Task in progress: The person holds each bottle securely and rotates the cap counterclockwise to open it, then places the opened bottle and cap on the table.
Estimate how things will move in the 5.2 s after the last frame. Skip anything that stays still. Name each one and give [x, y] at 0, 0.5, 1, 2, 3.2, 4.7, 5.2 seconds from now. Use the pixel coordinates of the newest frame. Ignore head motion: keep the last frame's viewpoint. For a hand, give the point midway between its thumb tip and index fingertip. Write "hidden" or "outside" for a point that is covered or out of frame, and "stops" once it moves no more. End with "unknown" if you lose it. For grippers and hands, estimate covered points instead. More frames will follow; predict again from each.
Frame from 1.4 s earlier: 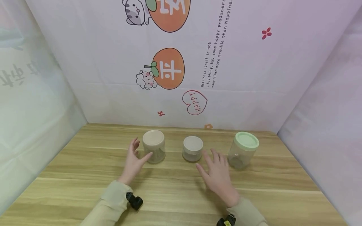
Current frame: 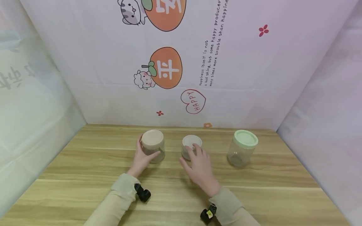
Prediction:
clear medium jar: [154, 151] [155, 151] [158, 156] [163, 163] [171, 166] stops
beige screw lid: [153, 138] [154, 139] [157, 144] [167, 154] [181, 164] stops
left hand: [154, 143] [157, 144] [159, 148] [168, 158] [179, 167] stops
right hand: [186, 153] [182, 153] [182, 153] [182, 154] [185, 156] [182, 164] [183, 164]

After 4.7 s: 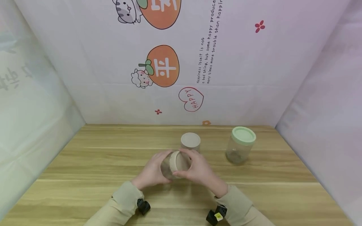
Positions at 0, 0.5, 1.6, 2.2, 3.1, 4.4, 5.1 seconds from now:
beige screw lid: [179, 164] [180, 164] [178, 166] [179, 169] [183, 171] stops
right hand: [180, 162] [181, 162] [179, 168] [183, 177] [184, 163] [182, 169] [182, 173]

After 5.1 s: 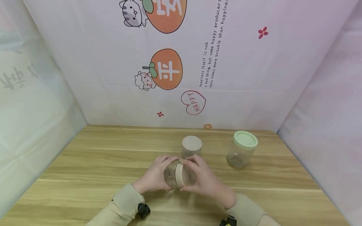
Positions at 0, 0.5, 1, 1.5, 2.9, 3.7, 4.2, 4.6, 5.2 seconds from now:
right hand: [184, 175] [184, 179] [184, 180] [184, 180] [183, 166] [183, 170] [183, 175] [183, 178] [184, 181]

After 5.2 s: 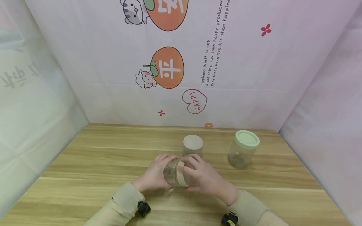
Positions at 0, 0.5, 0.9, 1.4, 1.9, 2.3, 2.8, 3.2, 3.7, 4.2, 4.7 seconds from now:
clear medium jar: [173, 172] [173, 172] [173, 172] [173, 172] [174, 171] [176, 171] [171, 168] [158, 162] [136, 157] [120, 157] [108, 158]
beige screw lid: [184, 173] [185, 173] [185, 172] [185, 173] [188, 173] [197, 171] [199, 171] [196, 174] [186, 176] [175, 178] [165, 179]
left hand: [180, 173] [180, 172] [179, 172] [179, 171] [179, 171] [179, 172] [173, 169] [161, 164] [141, 159] [125, 160] [113, 160]
right hand: [185, 181] [187, 182] [187, 182] [187, 182] [188, 182] [195, 177] [199, 173] [200, 178] [191, 181] [179, 183] [169, 184]

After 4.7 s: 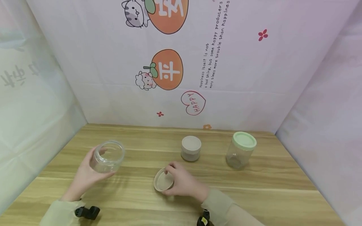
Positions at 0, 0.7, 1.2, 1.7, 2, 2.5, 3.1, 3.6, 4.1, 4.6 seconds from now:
clear medium jar: [107, 158] [105, 159] [105, 159] [105, 157] [109, 157] [126, 156] [145, 151] [149, 147] stops
beige screw lid: [164, 180] [153, 177] [149, 177] stops
left hand: [113, 160] [110, 161] [110, 161] [111, 159] [114, 158] [130, 157] [150, 152] [154, 146] stops
right hand: [168, 184] [154, 183] [149, 180] [145, 179] [145, 178] [158, 175] [182, 171] [198, 173] [201, 172] [203, 169]

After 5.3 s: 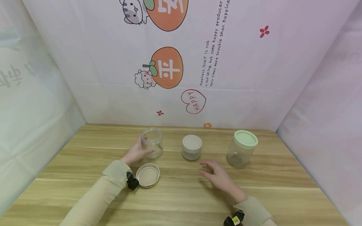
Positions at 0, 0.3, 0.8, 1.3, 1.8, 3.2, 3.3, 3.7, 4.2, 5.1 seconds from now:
short jar with gray-beige lid: [192, 148] [192, 148] [192, 148] [192, 148] [192, 148] [191, 147] [191, 147] [190, 149] [188, 152] [189, 158]
left hand: [153, 141] [152, 140] [150, 141] [147, 142] [147, 148] [159, 151] [161, 150] [167, 150] [169, 150] [172, 151]
right hand: [203, 167] [203, 166] [203, 164] [205, 162] [206, 155] [194, 148] [194, 148] [192, 150] [191, 153] [192, 159]

